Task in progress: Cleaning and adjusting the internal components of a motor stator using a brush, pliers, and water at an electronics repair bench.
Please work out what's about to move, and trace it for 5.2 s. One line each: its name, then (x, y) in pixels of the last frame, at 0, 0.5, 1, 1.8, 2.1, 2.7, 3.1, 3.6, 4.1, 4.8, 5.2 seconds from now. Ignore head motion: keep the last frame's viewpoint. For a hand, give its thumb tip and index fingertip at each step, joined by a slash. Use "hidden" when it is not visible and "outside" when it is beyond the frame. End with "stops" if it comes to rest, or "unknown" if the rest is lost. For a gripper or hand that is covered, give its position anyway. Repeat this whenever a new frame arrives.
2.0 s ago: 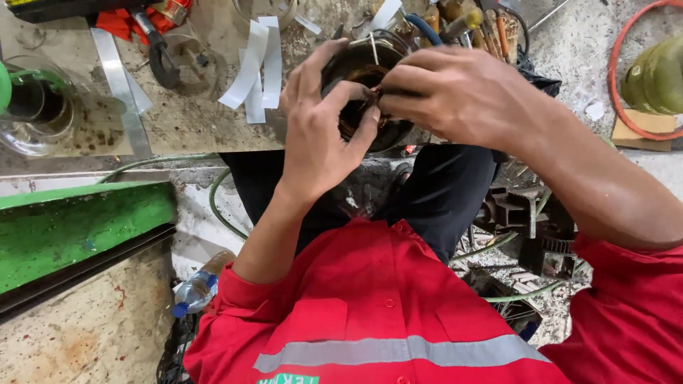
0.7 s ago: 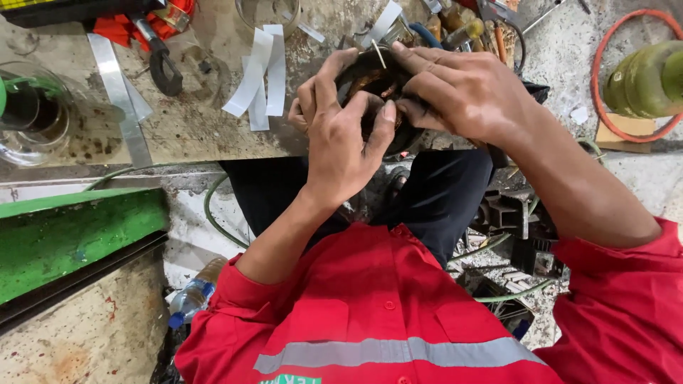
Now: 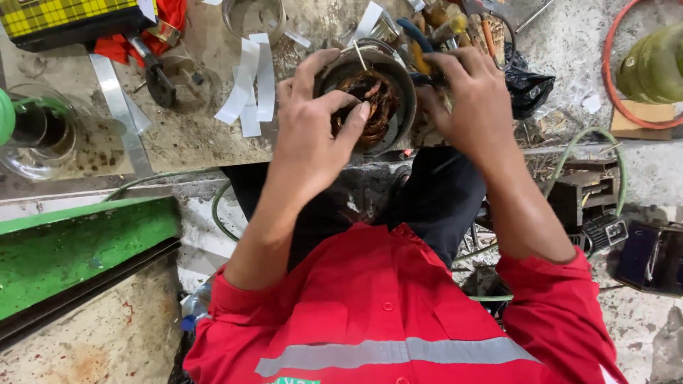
large metal scissors with orange-wrapped loop handles: (480, 15) (480, 15) (479, 9) (529, 34) (467, 146) (447, 137) (443, 134) (430, 140) (478, 95) (482, 91) (478, 145)
left hand: (371, 112)/(361, 103) (363, 110)/(354, 102) (368, 110)/(361, 104) (369, 110)/(361, 103) (367, 110)/(362, 107) (363, 114)/(359, 114) (366, 113)/(361, 109) (366, 112)/(361, 114) (374, 126)/(366, 121) (399, 162)/(371, 117) (396, 162)/(365, 119)
right hand: (422, 90)/(434, 53) (415, 77)/(417, 26) (480, 33)/(493, 23) (516, 56)/(527, 32) (479, 175)/(479, 181) (444, 153)/(512, 180) (427, 147)/(500, 176) (423, 153)/(459, 175) (475, 118)/(474, 125) (474, 107)/(485, 133) (480, 158)/(483, 181)

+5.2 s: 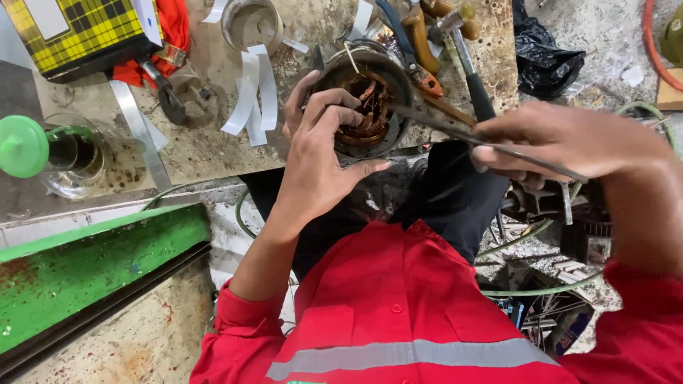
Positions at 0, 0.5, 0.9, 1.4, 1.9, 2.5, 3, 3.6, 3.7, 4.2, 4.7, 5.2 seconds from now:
large metal scissors with orange-wrapped loop handles: (475, 140) (450, 117) (447, 118) (450, 47) (434, 33) (434, 33) (434, 33) (434, 33) (449, 45) (491, 54) (456, 155) (470, 141)
left hand: (392, 164)/(357, 122) (391, 165)/(357, 127) (389, 165)/(356, 129) (404, 145)/(365, 120) (400, 136)/(367, 137) (371, 119)/(306, 63) (335, 116)/(308, 58) (389, 123)/(315, 31) (389, 119)/(321, 24) (372, 125)/(357, 108) (376, 129)/(364, 125) (375, 127)/(364, 120)
right hand: (480, 153)/(488, 175) (435, 134)/(502, 146) (450, 134)/(466, 150) (453, 77)/(479, 55) (401, 108)/(398, 82) (364, 103)/(358, 83) (367, 83)/(379, 77) (458, 50)/(468, 33) (448, 75)/(461, 46) (498, 91)/(511, 53) (469, 162)/(487, 165) (501, 141)/(495, 135)

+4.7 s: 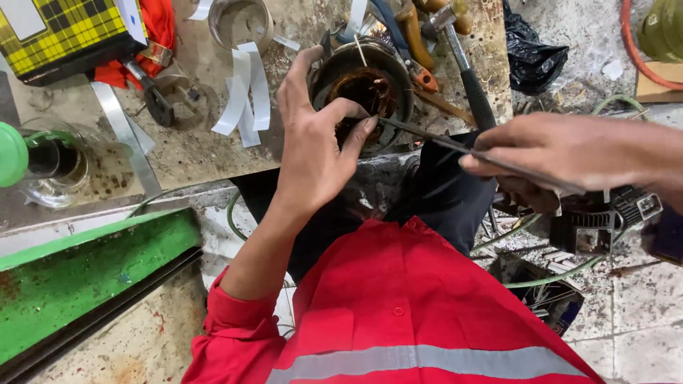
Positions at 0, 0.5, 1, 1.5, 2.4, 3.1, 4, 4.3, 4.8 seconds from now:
large metal scissors with orange-wrapped loop handles: (461, 147) (472, 133) (478, 133) (482, 133) (457, 119) (459, 132) (426, 135) (415, 138) (411, 136)
left hand: (376, 124)/(363, 120) (376, 122)/(363, 115) (373, 119)/(361, 112) (359, 110)/(348, 81) (405, 140)/(357, 58) (407, 146)/(344, 47) (403, 137)/(338, 52) (405, 139)/(337, 51) (400, 136)/(332, 51)
right hand: (471, 154)/(486, 157) (499, 133)/(492, 127) (487, 140)/(486, 143) (470, 143)/(521, 170) (436, 142)/(532, 176) (459, 148)/(493, 164) (403, 150)/(469, 170) (393, 157)/(466, 164) (381, 150)/(455, 172)

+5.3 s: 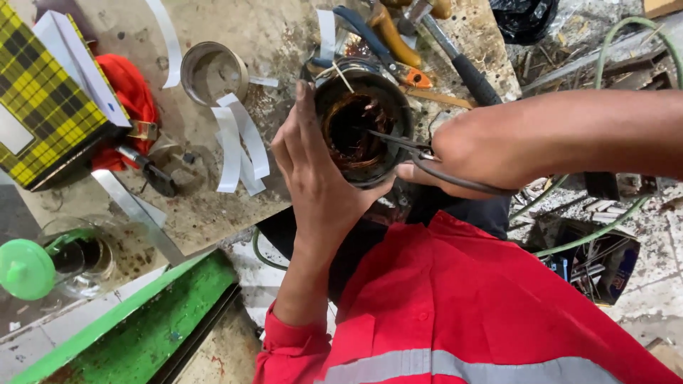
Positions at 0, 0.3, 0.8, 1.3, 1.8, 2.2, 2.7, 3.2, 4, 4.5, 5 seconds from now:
large metal scissors with orange-wrapped loop handles: (418, 154) (413, 153) (559, 93) (424, 2) (422, 33) stops
left hand: (405, 156)/(303, 92) (409, 162)/(302, 95) (400, 164)/(349, 126) (387, 137)/(344, 97) (409, 179)/(359, 125) (398, 191)/(350, 131) (381, 176)/(360, 140) (378, 191)/(340, 130) (389, 215)/(352, 134) (360, 177)/(345, 129) (346, 181)/(344, 127)
right hand: (397, 176)/(483, 177) (392, 172)/(476, 177) (521, 130)/(552, 115) (417, 47)/(463, 11) (429, 87)/(432, 86) (382, 168)/(401, 128) (372, 172)/(384, 139) (343, 196)/(357, 126) (332, 187)/(370, 129) (346, 185)/(365, 132) (361, 179)/(369, 133)

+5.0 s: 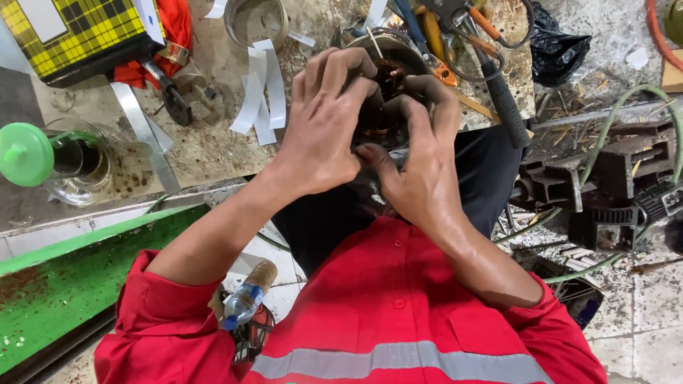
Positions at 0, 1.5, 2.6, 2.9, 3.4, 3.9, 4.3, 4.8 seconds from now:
left hand: (359, 149)/(371, 94) (385, 115)/(336, 26) (393, 111)/(352, 49) (397, 115)/(353, 59) (402, 110)/(389, 94) (390, 160)/(382, 112) (379, 151)/(390, 108) (384, 158)/(398, 110)
right hand: (375, 147)/(394, 103) (392, 93)/(352, 71) (407, 97)/(386, 81) (419, 100)/(383, 88) (410, 104)/(408, 64) (392, 138)/(417, 108) (383, 144)/(408, 114) (390, 132)/(422, 107)

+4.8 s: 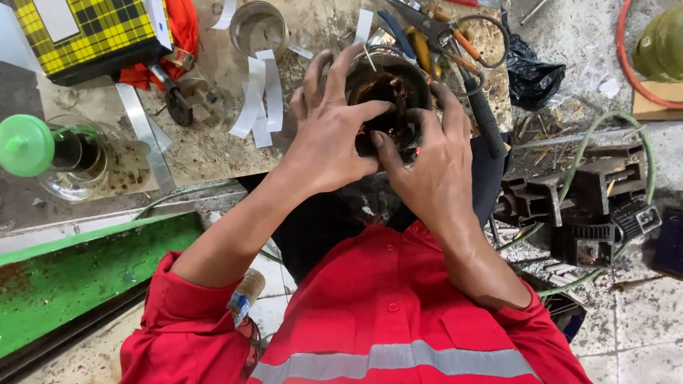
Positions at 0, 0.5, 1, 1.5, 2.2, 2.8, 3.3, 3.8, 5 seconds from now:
left hand: (375, 161)/(389, 117) (388, 152)/(388, 115) (391, 156)/(383, 125) (382, 88)/(373, 44) (387, 123)/(388, 69) (404, 114)/(393, 58) (406, 114)/(395, 58) (408, 74)/(391, 78) (334, 87)/(357, 50)
right hand: (381, 134)/(410, 114) (391, 127)/(398, 110) (398, 127)/(396, 121) (418, 109)/(428, 62) (402, 100)/(402, 55) (386, 103)/(402, 66) (411, 109)/(400, 61) (408, 79)/(408, 59) (365, 158)/(433, 76)

